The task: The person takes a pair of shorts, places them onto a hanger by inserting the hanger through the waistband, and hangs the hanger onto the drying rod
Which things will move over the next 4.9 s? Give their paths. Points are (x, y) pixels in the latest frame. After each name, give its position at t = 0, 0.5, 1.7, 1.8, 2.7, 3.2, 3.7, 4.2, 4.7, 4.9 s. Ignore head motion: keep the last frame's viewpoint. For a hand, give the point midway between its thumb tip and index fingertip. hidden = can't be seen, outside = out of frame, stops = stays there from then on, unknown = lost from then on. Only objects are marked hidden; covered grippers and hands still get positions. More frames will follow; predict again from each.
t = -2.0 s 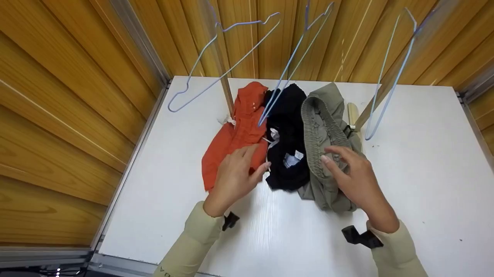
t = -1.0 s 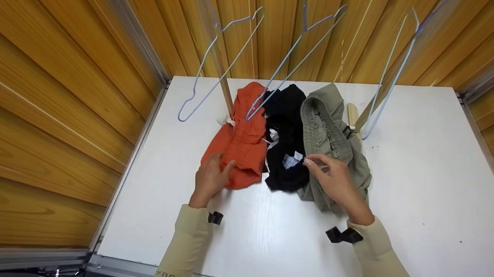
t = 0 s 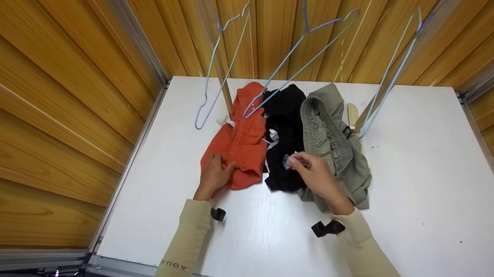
left hand: (235, 165) (240, 165) (263, 164) (264, 165) (276, 171) (274, 166) (267, 166) (266, 165) (261, 169) (262, 166)
right hand: (294, 163) (287, 163) (271, 157) (272, 157) (271, 157) (274, 158) (271, 159) (269, 167) (265, 173) (263, 176)

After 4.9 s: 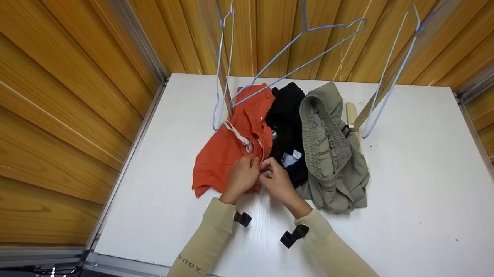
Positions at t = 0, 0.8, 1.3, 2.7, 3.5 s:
orange shorts: (234, 142) (233, 143) (234, 143) (245, 152) (257, 163)
left hand: (261, 165) (260, 161) (259, 159) (264, 172) (257, 176)
right hand: (262, 174) (261, 172) (269, 161) (283, 144) (303, 144)

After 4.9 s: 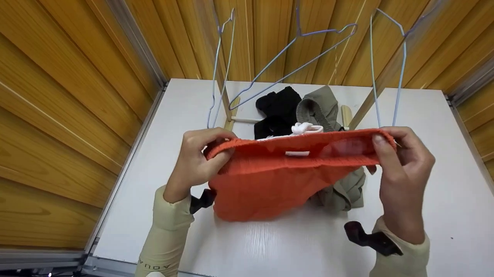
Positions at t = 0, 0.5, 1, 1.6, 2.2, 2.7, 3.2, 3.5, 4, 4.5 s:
orange shorts: (279, 172) (284, 177) (282, 180) (281, 184) stops
left hand: (237, 147) (249, 149) (255, 154) (264, 159) (272, 168) (273, 166) (272, 160) (273, 158) (266, 145) (227, 111)
right hand: (380, 138) (378, 144) (352, 150) (340, 159) (333, 156) (334, 147) (330, 145) stops

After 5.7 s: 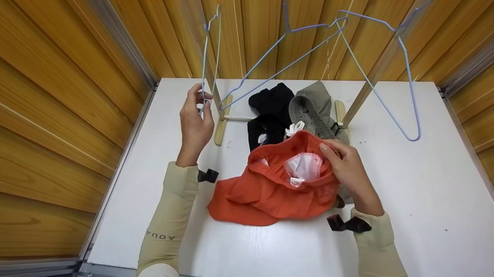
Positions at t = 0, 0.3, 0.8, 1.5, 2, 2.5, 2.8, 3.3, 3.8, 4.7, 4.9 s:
blue wire hanger: (210, 55) (208, 56) (202, 51) (201, 53) (205, 61) (218, 79) (221, 90) (231, 105) (239, 114) (248, 123) (250, 125)
left hand: (210, 95) (205, 93) (202, 92) (199, 93) (196, 104) (202, 114) (207, 119) (214, 129) (216, 135) (215, 142) (214, 143)
right hand: (322, 145) (322, 145) (321, 146) (321, 146) (322, 145) (321, 145) (321, 145) (325, 142) (335, 136) (339, 137) (339, 137)

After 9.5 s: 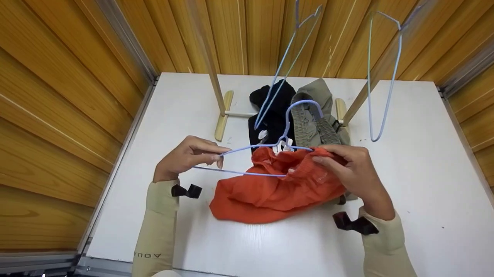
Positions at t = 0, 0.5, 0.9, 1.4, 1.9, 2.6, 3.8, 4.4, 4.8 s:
orange shorts: (282, 187) (285, 186) (286, 185) (286, 185) (286, 185) (290, 185) (288, 181) stops
blue wire hanger: (278, 160) (285, 159) (288, 157) (291, 155) (291, 155) (293, 156) (311, 146) (315, 148) (317, 150)
left hand: (227, 159) (232, 157) (223, 136) (227, 136) (257, 151) (271, 162) (248, 148) (238, 146) (227, 144)
right hand: (319, 159) (321, 155) (325, 153) (327, 152) (327, 153) (330, 154) (347, 147) (349, 147) (352, 151)

